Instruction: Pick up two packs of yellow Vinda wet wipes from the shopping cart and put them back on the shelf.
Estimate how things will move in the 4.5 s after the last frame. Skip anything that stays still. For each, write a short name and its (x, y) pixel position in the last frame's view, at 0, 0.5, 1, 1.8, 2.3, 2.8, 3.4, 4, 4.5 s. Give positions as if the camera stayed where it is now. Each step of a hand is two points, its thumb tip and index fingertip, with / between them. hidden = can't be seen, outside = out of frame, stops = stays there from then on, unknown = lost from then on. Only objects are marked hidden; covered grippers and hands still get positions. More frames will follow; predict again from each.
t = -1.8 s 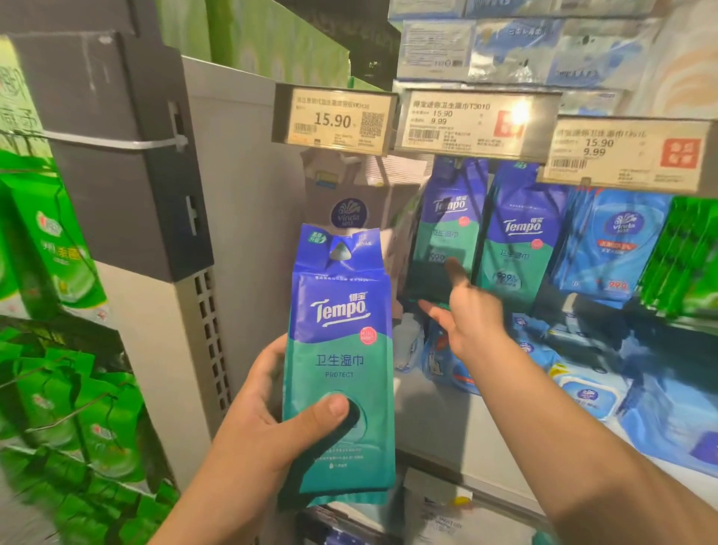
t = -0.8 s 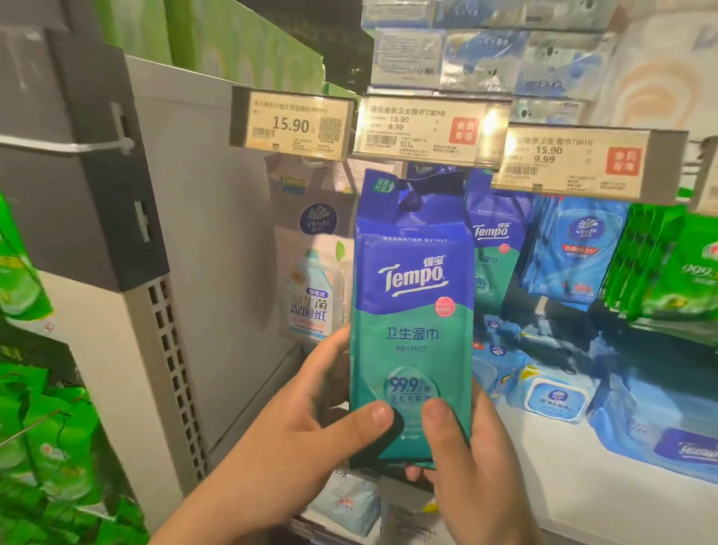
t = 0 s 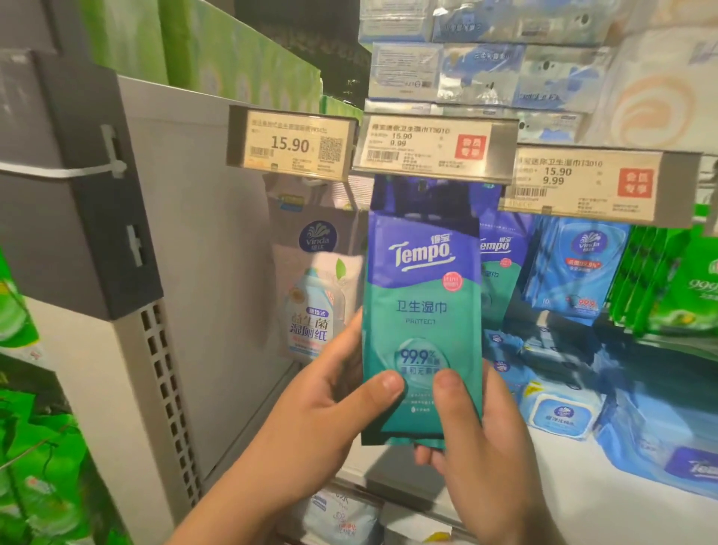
blue and teal Tempo wet wipes pack: (423, 311) (425, 281) (421, 255) (418, 258) (418, 258) (418, 258) hidden hidden hidden
left hand: (403, 377)/(411, 312) (377, 389)/(370, 344) (344, 410)/(334, 348) outside/(322, 449) outside unknown
right hand: (443, 382)/(429, 355) (437, 318)/(426, 328) (429, 297)/(426, 328) (447, 511)/(461, 486) outside outside unknown

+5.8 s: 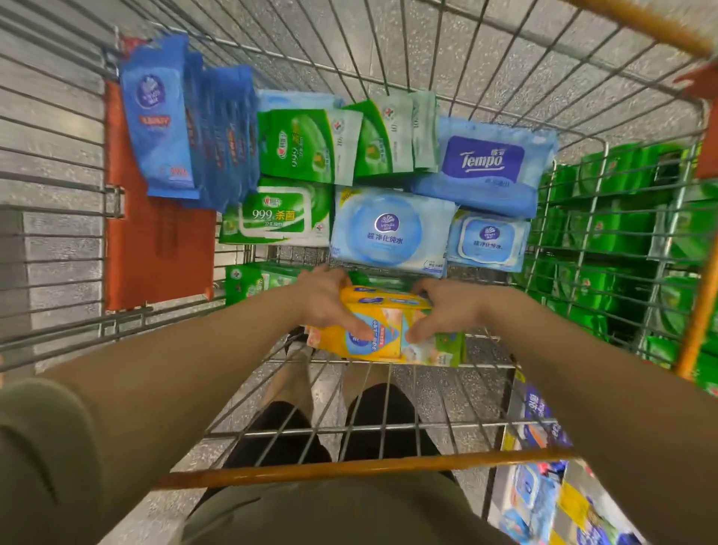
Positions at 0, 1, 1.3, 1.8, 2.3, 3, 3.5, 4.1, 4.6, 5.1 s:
yellow Vinda wet wipes pack: (387, 333) (415, 359) (633, 357) hidden hidden hidden hidden hidden hidden hidden
yellow Vinda wet wipes pack: (381, 299) (407, 304) (435, 310) hidden hidden hidden hidden hidden hidden hidden
left hand: (374, 335)/(350, 283) (376, 242)/(375, 247) (287, 41)/(443, 184) unknown
right hand: (406, 340)/(414, 289) (444, 384)/(428, 332) (578, 407)/(504, 328) unknown

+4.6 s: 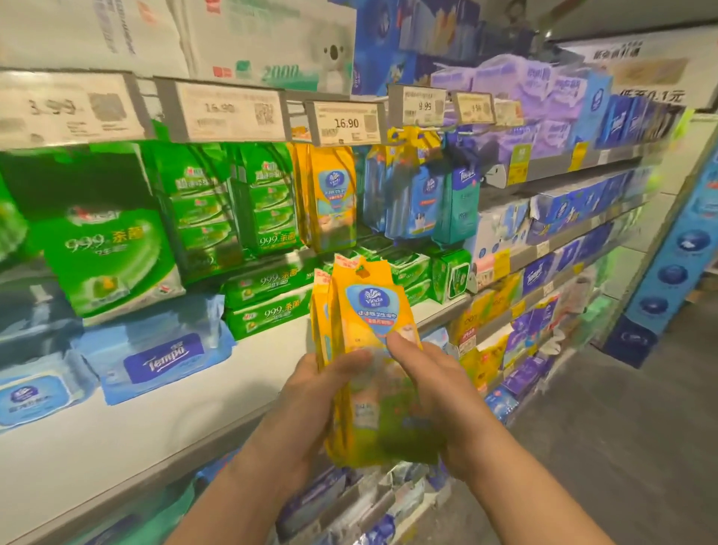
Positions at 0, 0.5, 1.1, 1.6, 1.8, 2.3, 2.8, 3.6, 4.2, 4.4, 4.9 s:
yellow Vinda wet wipes pack: (381, 362) (475, 237) (471, 198) (465, 167) (446, 182) (424, 184) (371, 193) (369, 179) stops
yellow Vinda wet wipes pack: (325, 354) (335, 312) (326, 302) (319, 302) (320, 301) (312, 310) (306, 317) (321, 312) (372, 277) (387, 260) (385, 233)
left hand: (379, 362)/(383, 345) (408, 279)/(401, 277) (366, 270)/(357, 263) (354, 272)/(339, 266) (355, 273)/(342, 264) (351, 281)/(337, 274) (340, 292)/(328, 278) (330, 279)/(331, 269) (412, 281)/(388, 256) (423, 283)/(407, 251) (422, 244)/(407, 231)
right hand: (387, 336)/(375, 345) (412, 261)/(397, 286) (432, 238)/(416, 248) (446, 218)/(430, 229) (419, 213)/(413, 216) (400, 252)/(390, 262) (364, 222)/(352, 244) (379, 274)/(359, 299) (416, 279)/(399, 277) (418, 262)/(415, 268) (423, 226)/(406, 234)

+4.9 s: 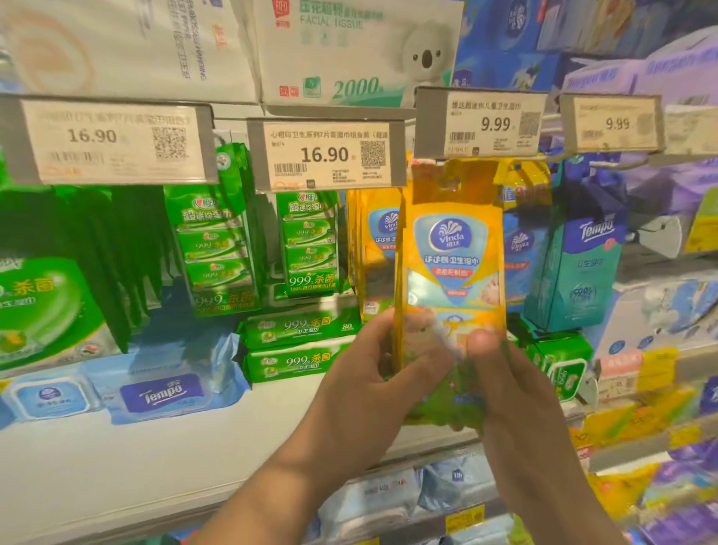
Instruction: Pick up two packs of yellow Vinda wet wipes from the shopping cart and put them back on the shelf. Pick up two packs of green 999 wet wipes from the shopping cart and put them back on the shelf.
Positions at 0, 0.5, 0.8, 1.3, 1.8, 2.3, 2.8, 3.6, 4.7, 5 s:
yellow Vinda wet wipes pack: (451, 292) (420, 285) (407, 260) (382, 271) stops
left hand: (456, 355)/(441, 323) (416, 332)/(412, 331) (408, 303)/(399, 314) (358, 405)/(326, 371) outside unknown
right hand: (465, 323)/(444, 324) (436, 318)/(405, 338) (419, 296)/(390, 312) (395, 377)/(382, 377) outside/(205, 494) unknown

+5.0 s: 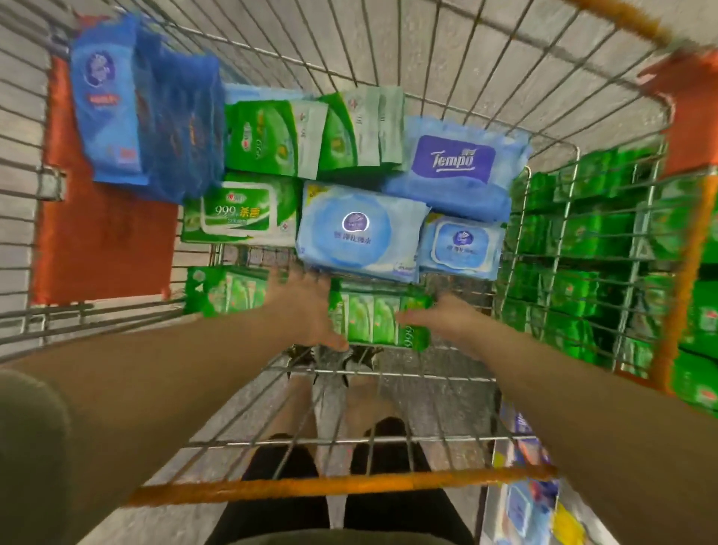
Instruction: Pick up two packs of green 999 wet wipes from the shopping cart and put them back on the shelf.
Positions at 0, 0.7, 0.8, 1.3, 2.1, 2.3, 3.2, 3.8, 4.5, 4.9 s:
green 999 wet wipes pack: (376, 317) (372, 322) (373, 322) (382, 343) outside hidden hidden hidden hidden hidden
left hand: (350, 344)/(325, 267) (343, 347)/(325, 272) (344, 348)/(323, 273) (362, 362)/(329, 306) unknown
right hand: (393, 317)/(433, 301) (368, 324)/(407, 294) (378, 325)/(423, 292) (409, 355)/(431, 305) unknown

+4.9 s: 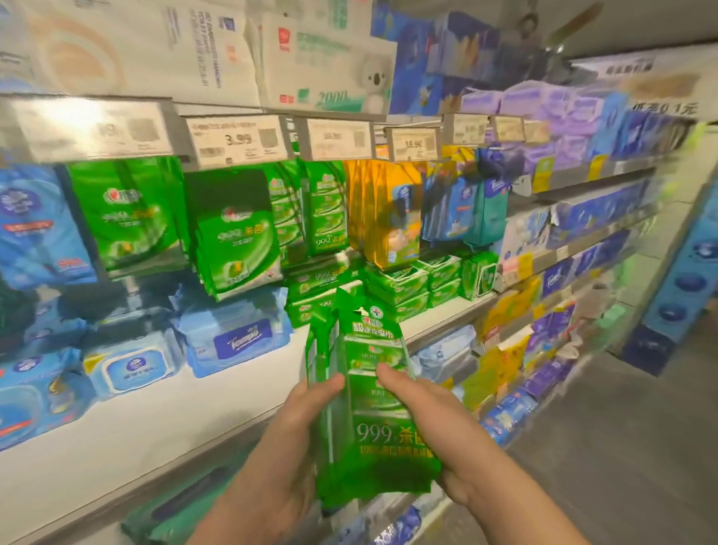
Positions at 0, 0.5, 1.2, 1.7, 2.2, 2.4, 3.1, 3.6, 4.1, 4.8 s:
green 999 wet wipes pack: (379, 393) (454, 311) (411, 215) (439, 203) (452, 197) (440, 206) (377, 209) (360, 202) stops
green 999 wet wipes pack: (321, 388) (361, 355) (344, 312) (351, 293) (352, 295) (352, 295) (344, 296) (346, 293) (351, 291) (408, 248)
left hand: (350, 385)/(364, 374) (389, 340)/(383, 336) (352, 303)/(334, 292) (363, 295)/(346, 275) (363, 295)/(345, 277) (364, 297)/(343, 277) (358, 298)/(335, 279) (360, 297)/(338, 278) (351, 283)/(339, 273) (422, 287)/(399, 258)
right hand: (381, 354)/(387, 370) (408, 316)/(394, 335) (410, 240)/(397, 230) (410, 227)/(401, 229) (416, 227)/(405, 221) (409, 228)/(395, 231) (367, 233)/(353, 250) (353, 224)/(344, 245) (371, 277)/(349, 305) (450, 255)/(411, 260)

